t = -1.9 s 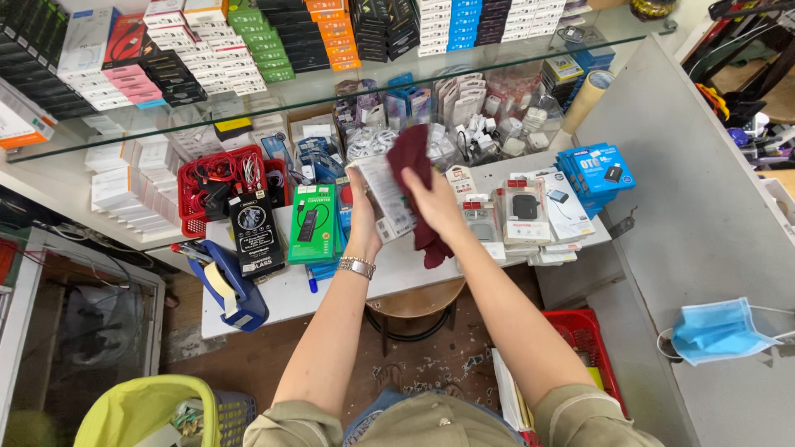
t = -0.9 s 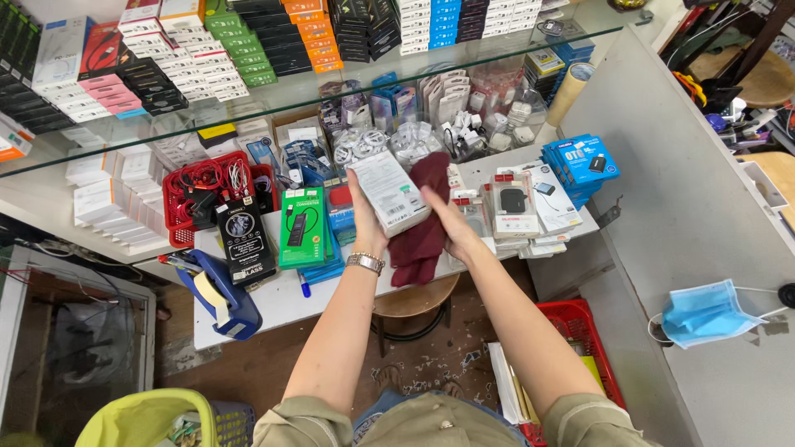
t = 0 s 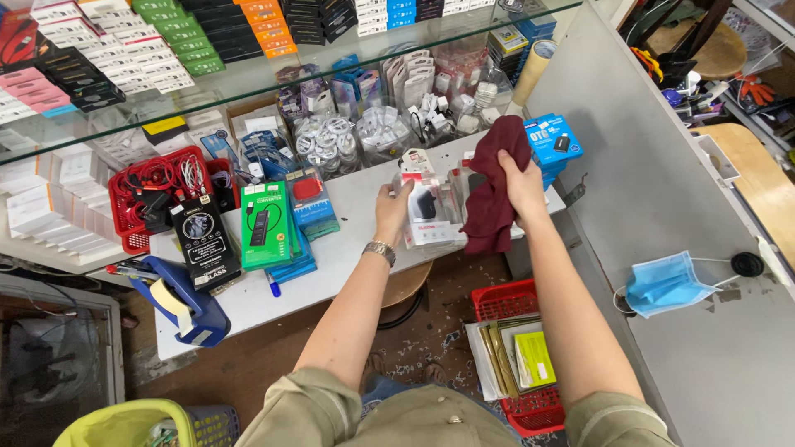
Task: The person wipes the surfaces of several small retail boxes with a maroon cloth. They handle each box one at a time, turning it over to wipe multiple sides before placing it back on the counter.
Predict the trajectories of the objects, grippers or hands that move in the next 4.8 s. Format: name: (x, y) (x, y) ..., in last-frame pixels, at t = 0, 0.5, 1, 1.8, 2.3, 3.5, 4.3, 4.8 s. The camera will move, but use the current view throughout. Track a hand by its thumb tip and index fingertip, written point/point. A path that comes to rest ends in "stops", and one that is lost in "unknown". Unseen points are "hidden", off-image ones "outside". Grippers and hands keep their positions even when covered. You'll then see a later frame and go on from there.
maroon cloth: (494, 186) (418, 196) (359, 210) (361, 189) (343, 205) (338, 199) (368, 184) (329, 203)
blue box with red earbud case: (311, 199) (311, 199) (296, 179) (291, 165) (292, 207) (294, 217) (307, 225) (299, 229)
left hand: (413, 179)/(403, 185) (385, 190)/(363, 184) (339, 224)/(319, 193) (277, 167)/(306, 158) (261, 202)/(287, 183) (320, 209)/(322, 201) (349, 237)/(303, 196) (334, 223)/(291, 192)
right hand: (501, 154)/(499, 150) (423, 162)/(419, 167) (352, 190)/(356, 191) (352, 168)/(358, 168) (341, 197)/(352, 179) (325, 179)/(323, 161) (360, 158)/(355, 157) (328, 208)/(327, 186)

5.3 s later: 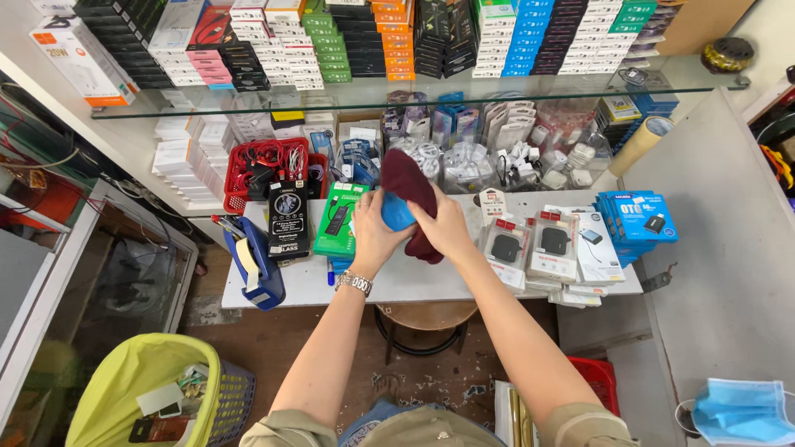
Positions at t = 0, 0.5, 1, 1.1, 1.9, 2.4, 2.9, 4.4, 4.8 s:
maroon cloth: (411, 196) (426, 206) (427, 211) (419, 223) (393, 205) (450, 210) (430, 220) (427, 209) (445, 213)
blue box with red earbud case: (396, 211) (409, 218) (409, 203) (395, 200) (395, 223) (413, 218) (398, 208) (385, 209) (381, 214)
left hand: (418, 227)/(386, 184) (430, 239)/(400, 194) (421, 209)/(398, 185) (395, 191)/(388, 180) (381, 183)/(398, 176) (377, 185)/(414, 193) (380, 180)/(382, 182) (353, 194)/(386, 188) (353, 194)/(392, 194)
right hand: (412, 205)/(419, 186) (420, 192)/(421, 176) (431, 188)/(414, 191) (416, 207)/(408, 202) (392, 208)/(401, 180) (464, 182)/(451, 184) (429, 214)/(430, 195) (445, 203)/(447, 227) (455, 174)/(459, 183)

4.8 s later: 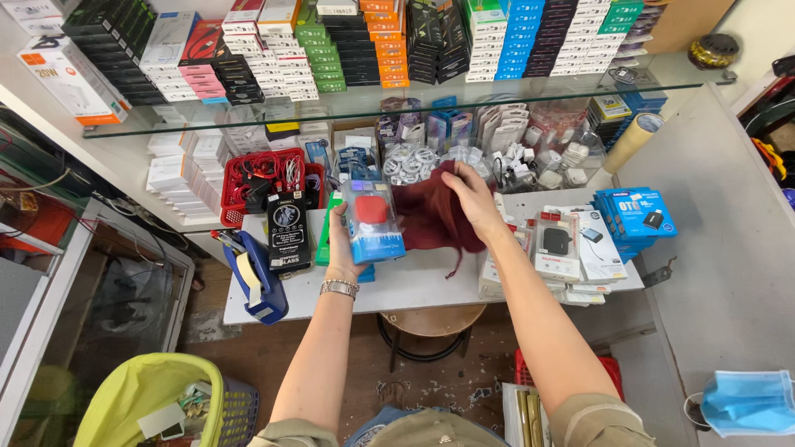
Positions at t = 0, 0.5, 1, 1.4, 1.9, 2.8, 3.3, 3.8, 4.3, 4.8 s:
maroon cloth: (435, 215) (394, 197) (421, 216) (437, 223) (458, 220) (418, 236) (426, 258) (584, 261) (460, 235) (414, 256)
blue box with red earbud case: (371, 220) (396, 231) (399, 227) (387, 201) (396, 214) (391, 225) (416, 196) (502, 232) (522, 247) (522, 247)
left hand: (343, 203)/(381, 200) (368, 199)/(398, 196) (382, 191)/(397, 197) (358, 194)/(376, 188) (389, 199)/(377, 193) (395, 222)/(394, 195) (416, 193)/(400, 188) (497, 219)/(476, 211) (414, 221)/(393, 222) (389, 235)/(382, 235)
right hand: (443, 176)/(447, 184) (394, 194)/(403, 180) (416, 192)/(417, 176) (452, 194)/(443, 189) (456, 173)/(464, 173) (407, 196)/(415, 186) (445, 203)/(439, 197) (625, 216)/(602, 215) (483, 191)/(463, 205) (403, 233)/(418, 235)

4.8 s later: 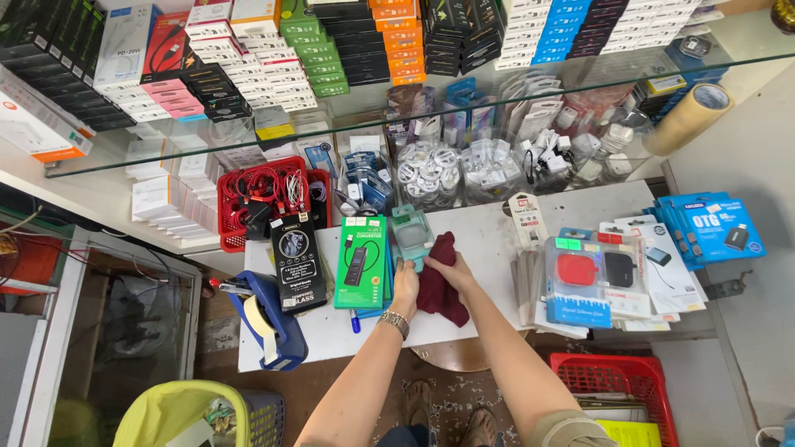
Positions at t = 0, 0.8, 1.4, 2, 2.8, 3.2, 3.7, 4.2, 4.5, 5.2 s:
maroon cloth: (440, 283) (459, 261) (480, 290) (466, 294) (489, 292) (491, 289) (466, 326) (489, 310) (423, 318) (484, 312)
teal box with grey earbud case: (410, 235) (422, 224) (442, 285) (444, 320) (465, 329) (461, 321) (413, 293) (405, 292) (408, 286) (414, 273)
left hand: (409, 260)/(399, 255) (423, 236)/(434, 222) (460, 297)/(446, 254) (449, 319)/(439, 267) (447, 331)/(449, 281) (463, 327)/(453, 275) (400, 260)/(400, 245) (373, 252)/(407, 236) (385, 261)/(407, 234) (364, 246)/(395, 225)
right hand: (426, 260)/(441, 255) (438, 268)/(455, 227) (465, 268)/(476, 230) (464, 251)/(462, 230) (491, 237)/(476, 226) (504, 229)/(490, 225) (457, 297)/(450, 272) (481, 259)/(463, 255) (404, 277)/(415, 229) (504, 285)/(484, 266)

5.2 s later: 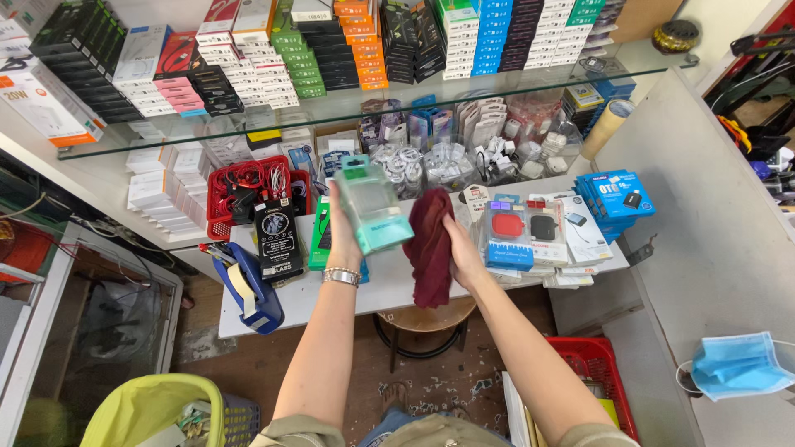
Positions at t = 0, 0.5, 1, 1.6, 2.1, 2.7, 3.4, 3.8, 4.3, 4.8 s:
maroon cloth: (430, 246) (407, 251) (403, 232) (433, 237) (423, 255) (415, 206) (412, 218) (443, 277) (446, 272) (429, 251)
teal box with grey earbud case: (370, 205) (372, 204) (371, 216) (385, 213) (391, 222) (389, 237) (385, 221) (407, 202) (445, 250) (445, 250)
teal box with red earbud case: (366, 220) (366, 220) (366, 220) (366, 220) (366, 220) (366, 220) (366, 220) (366, 220) (366, 220) (393, 202)
left hand: (331, 188)/(359, 182) (361, 184)/(381, 189) (340, 202)/(375, 192) (360, 189)/(366, 193) (364, 199)/(392, 202) (395, 227)/(396, 219) (385, 208)/(375, 200) (401, 187)/(383, 184) (426, 242)/(410, 235) (406, 234)/(377, 217)
right hand: (442, 219)/(430, 211) (402, 260)/(394, 225) (386, 242)/(389, 210) (396, 240)/(410, 203) (410, 206)/(409, 180) (420, 186)/(413, 179) (397, 213)/(404, 189) (451, 239)/(450, 238) (451, 226)/(447, 231) (436, 208)/(431, 215)

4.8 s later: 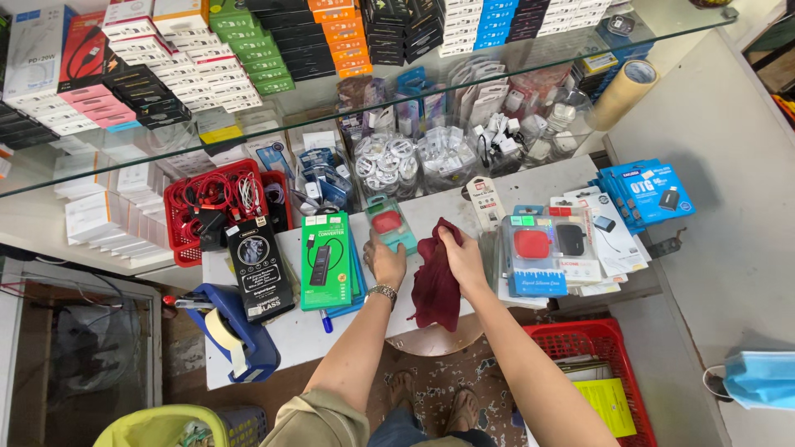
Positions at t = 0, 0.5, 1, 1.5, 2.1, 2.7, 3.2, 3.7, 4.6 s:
maroon cloth: (436, 279) (432, 265) (427, 268) (383, 273) (398, 319) (388, 306) (381, 319) (424, 283) (404, 262)
teal box with red earbud case: (390, 228) (377, 226) (380, 242) (353, 282) (359, 293) (354, 296) (342, 302) (398, 326) (400, 342)
left hand: (403, 245)/(367, 228) (409, 241)/(353, 221) (355, 213)/(368, 204) (325, 242)/(369, 222) (306, 254)/(341, 227) (290, 266)/(325, 233) (321, 266)/(357, 243) (401, 286)/(360, 241) (412, 294)/(372, 249)
right hand: (441, 229)/(434, 234) (449, 221)/(443, 224) (403, 223)/(402, 211) (364, 276)/(362, 229) (383, 309)/(379, 278) (382, 324)/(366, 295) (373, 319)/(352, 271) (418, 240)/(401, 224) (397, 280)/(382, 241)

